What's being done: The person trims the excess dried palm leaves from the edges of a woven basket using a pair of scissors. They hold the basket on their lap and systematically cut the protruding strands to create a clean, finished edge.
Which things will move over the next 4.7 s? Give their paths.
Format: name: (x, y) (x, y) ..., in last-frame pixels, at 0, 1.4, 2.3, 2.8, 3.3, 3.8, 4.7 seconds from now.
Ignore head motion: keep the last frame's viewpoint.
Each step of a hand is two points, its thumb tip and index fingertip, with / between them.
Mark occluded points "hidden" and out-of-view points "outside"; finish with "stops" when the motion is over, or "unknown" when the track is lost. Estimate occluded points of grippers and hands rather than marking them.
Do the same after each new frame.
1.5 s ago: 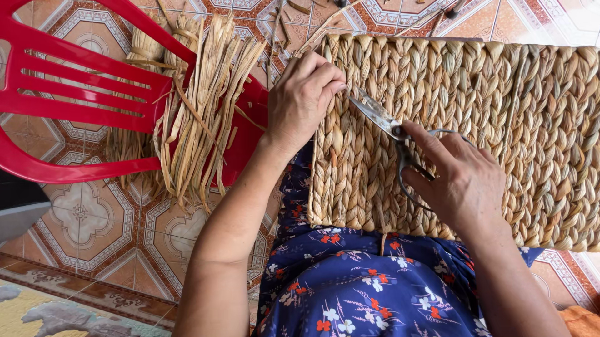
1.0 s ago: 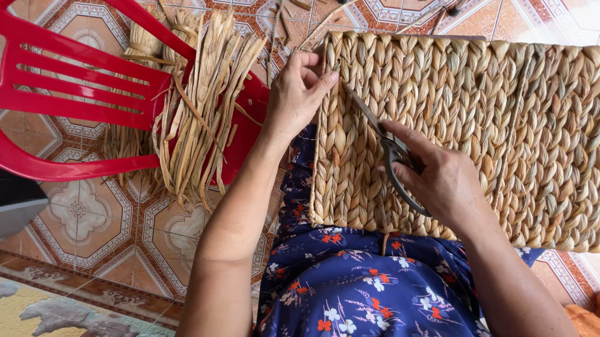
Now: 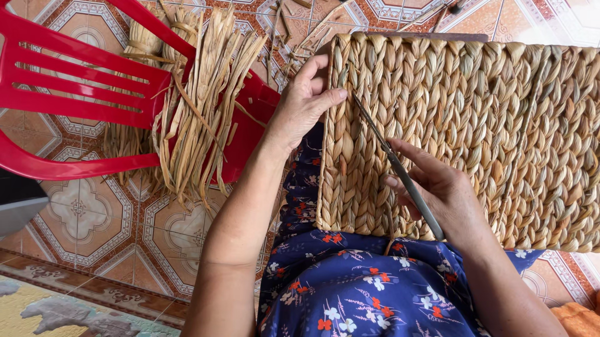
woven palm-leaf basket panel: (502, 143) (501, 148) (484, 133) (483, 136) (490, 141) (487, 135) (503, 130)
metal scissors with dark handles: (395, 161) (395, 161) (443, 185) (417, 184) (381, 171) (474, 181) (462, 172)
left hand: (345, 91)/(339, 63) (350, 92)/(341, 65) (338, 79)/(325, 56) (329, 168)/(332, 155) (332, 147)/(330, 145) (317, 145)/(307, 123) (395, 152)/(384, 146)
right hand: (390, 185)/(392, 142) (394, 178)/(387, 148) (433, 211)/(442, 172) (425, 222)/(426, 177) (395, 209)/(386, 161) (465, 216)/(480, 180) (454, 204)/(476, 170)

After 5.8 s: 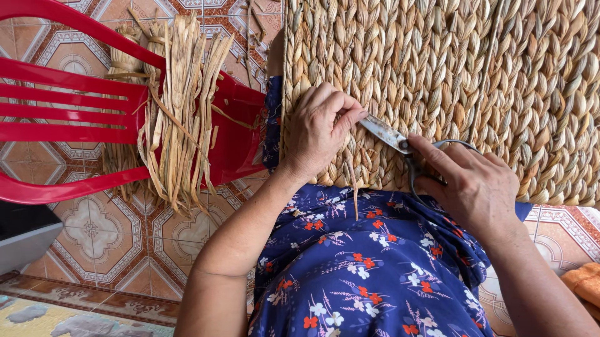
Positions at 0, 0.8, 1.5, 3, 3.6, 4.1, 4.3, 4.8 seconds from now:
metal scissors with dark handles: (406, 147) (443, 163) (430, 152) (372, 159) (345, 155) (432, 176) (430, 184) (416, 186)
left hand: (364, 113)/(350, 111) (331, 162)/(341, 151) (335, 138)/(337, 134) (294, 142)/(285, 144) (292, 132)/(291, 132) (282, 130)/(280, 117) (341, 142)/(361, 129) (354, 136)/(356, 134)
right hand: (417, 186)/(413, 138) (435, 206)/(456, 158) (423, 198)/(438, 147) (387, 192)/(373, 150) (362, 189)/(346, 144) (437, 211)/(436, 168) (440, 220)/(439, 176) (431, 221)/(424, 178)

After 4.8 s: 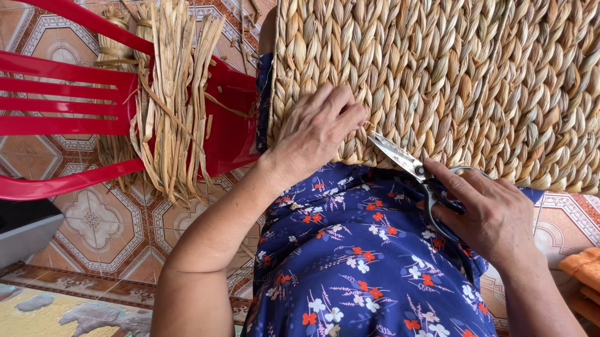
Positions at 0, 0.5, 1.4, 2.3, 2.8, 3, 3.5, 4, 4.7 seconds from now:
woven palm-leaf basket panel: (473, 66) (473, 66) (473, 66) (473, 66) (473, 66) (473, 66) (487, 74) (492, 69) (492, 69)
metal scissors with dark handles: (421, 171) (406, 171) (424, 177) (407, 167) (403, 164) (430, 174) (521, 168) (456, 206) (452, 210)
left hand: (353, 119)/(355, 117) (364, 136)/(354, 131) (363, 129)/(370, 123) (367, 128)/(358, 126) (368, 124)/(359, 122) (350, 90)/(348, 86) (352, 146)/(385, 127) (402, 148)/(402, 136) (393, 173)/(420, 137)
right hand: (436, 207)/(429, 162) (420, 209)/(413, 162) (433, 218)/(432, 171) (416, 206)/(414, 157) (413, 207)/(412, 156) (441, 209)/(449, 166) (490, 195)/(532, 171) (453, 239)/(459, 193) (453, 232)/(449, 199)

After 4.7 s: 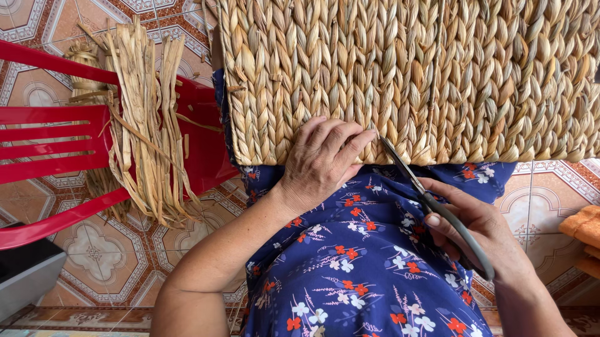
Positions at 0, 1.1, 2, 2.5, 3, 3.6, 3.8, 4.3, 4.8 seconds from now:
woven palm-leaf basket panel: (427, 56) (427, 56) (427, 56) (427, 56) (435, 56) (436, 61) (432, 62) (351, 105) (372, 76)
metal scissors with dark handles: (424, 195) (448, 156) (396, 88) (462, 119) (462, 126) outside outside outside outside
left hand: (360, 167)/(374, 129) (332, 87)/(354, 68) (348, 34)/(340, 35) (322, 37)/outside (392, 147)/(396, 70) (232, 27)/(202, 6) (223, 34)/(218, 9) (26, 131)/(48, 97) (148, 80)/(145, 66)
right hand: (427, 217)/(421, 184) (437, 192)/(457, 146) (406, 135)/(408, 81) (449, 159)/(472, 113) (446, 160)/(480, 120) outside outside outside outside

